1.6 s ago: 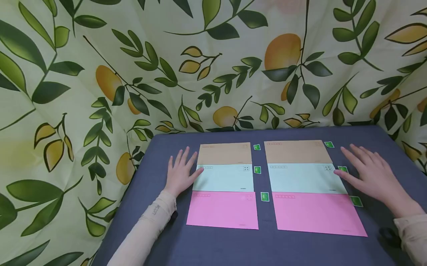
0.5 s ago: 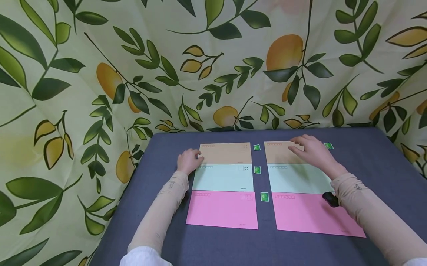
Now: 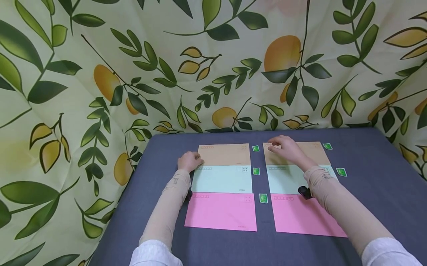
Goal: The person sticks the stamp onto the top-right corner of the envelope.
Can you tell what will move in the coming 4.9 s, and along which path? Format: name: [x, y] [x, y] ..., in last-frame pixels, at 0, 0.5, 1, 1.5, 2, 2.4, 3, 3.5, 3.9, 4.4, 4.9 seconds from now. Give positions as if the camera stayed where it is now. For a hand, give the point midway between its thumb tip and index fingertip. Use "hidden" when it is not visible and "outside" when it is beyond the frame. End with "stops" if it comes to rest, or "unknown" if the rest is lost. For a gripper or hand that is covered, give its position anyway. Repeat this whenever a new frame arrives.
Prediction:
green postage stamp: [256, 149] [256, 149] [256, 149] [254, 149] [250, 145] [242, 146] stops
right hand: [272, 146] [262, 146] [261, 148] [261, 148] [256, 144] [249, 144] [247, 144] [246, 144] [245, 143] [245, 141] [248, 141]

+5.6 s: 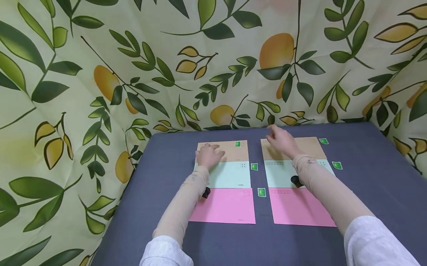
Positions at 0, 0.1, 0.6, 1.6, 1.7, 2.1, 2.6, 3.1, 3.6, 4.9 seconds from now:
green postage stamp: [324, 141] [324, 141] [323, 141] [323, 141] [324, 141] [323, 141] [322, 140] [309, 140] [308, 141] hidden
left hand: [224, 149] [230, 148] [256, 145] [273, 154] stops
right hand: [271, 132] [280, 132] [312, 131] [335, 141] [334, 142] [333, 143] [333, 139] [317, 137] [313, 139] [313, 139]

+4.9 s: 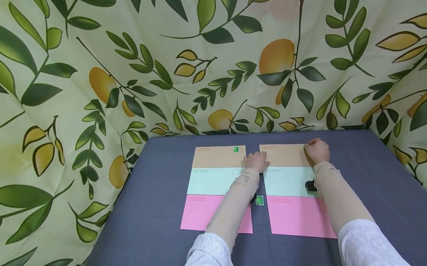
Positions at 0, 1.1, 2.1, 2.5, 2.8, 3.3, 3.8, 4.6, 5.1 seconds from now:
green postage stamp: hidden [251, 173] [251, 173] [251, 173] [252, 173] [252, 173] [245, 168] [236, 171] [235, 171]
left hand: [272, 159] [257, 152] [213, 169] [201, 176] [198, 179] stops
right hand: [313, 145] [296, 137] [255, 163] [255, 170] [255, 171] [257, 172] [250, 166] [241, 169] [239, 169]

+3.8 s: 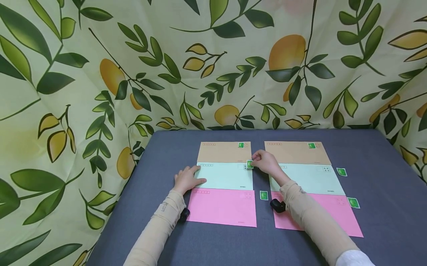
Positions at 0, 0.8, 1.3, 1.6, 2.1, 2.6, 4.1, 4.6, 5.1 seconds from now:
green postage stamp: [250, 164] [241, 167] stops
green postage stamp: [342, 172] [342, 172] [342, 172] [342, 172] [342, 172] [342, 172] [341, 172] [343, 169] [320, 166]
left hand: [204, 174] [204, 175] [204, 175] [204, 175] [214, 168] [254, 163] [282, 181] stops
right hand: [255, 162] [246, 165] [245, 165] [244, 164] [247, 160] [278, 152] [352, 174] [351, 169] [328, 164]

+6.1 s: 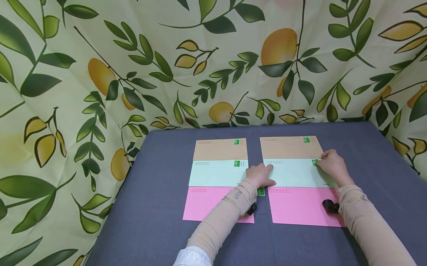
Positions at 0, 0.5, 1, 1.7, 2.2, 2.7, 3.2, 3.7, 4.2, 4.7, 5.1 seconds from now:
green postage stamp: [261, 191] [261, 191] [261, 191] [261, 191] [261, 191] [260, 191] [260, 191] [258, 190] [244, 191] [239, 192] [239, 192]
left hand: [278, 176] [278, 175] [274, 174] [243, 177] [218, 190] [206, 199] [207, 202] stops
right hand: [325, 161] [324, 161] [314, 155] [276, 167] [262, 186] [264, 190] [265, 192] [262, 190] [248, 189] [243, 190] [243, 189]

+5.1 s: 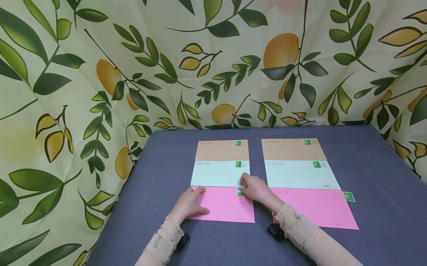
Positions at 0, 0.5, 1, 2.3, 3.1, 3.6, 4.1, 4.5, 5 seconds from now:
green postage stamp: [349, 197] [349, 197] [349, 197] hidden hidden hidden [354, 196] [337, 193] [330, 195]
left hand: [209, 203] [209, 203] [210, 199] [274, 192] [282, 208] stops
right hand: [244, 189] [243, 191] [243, 190] [337, 180] unknown

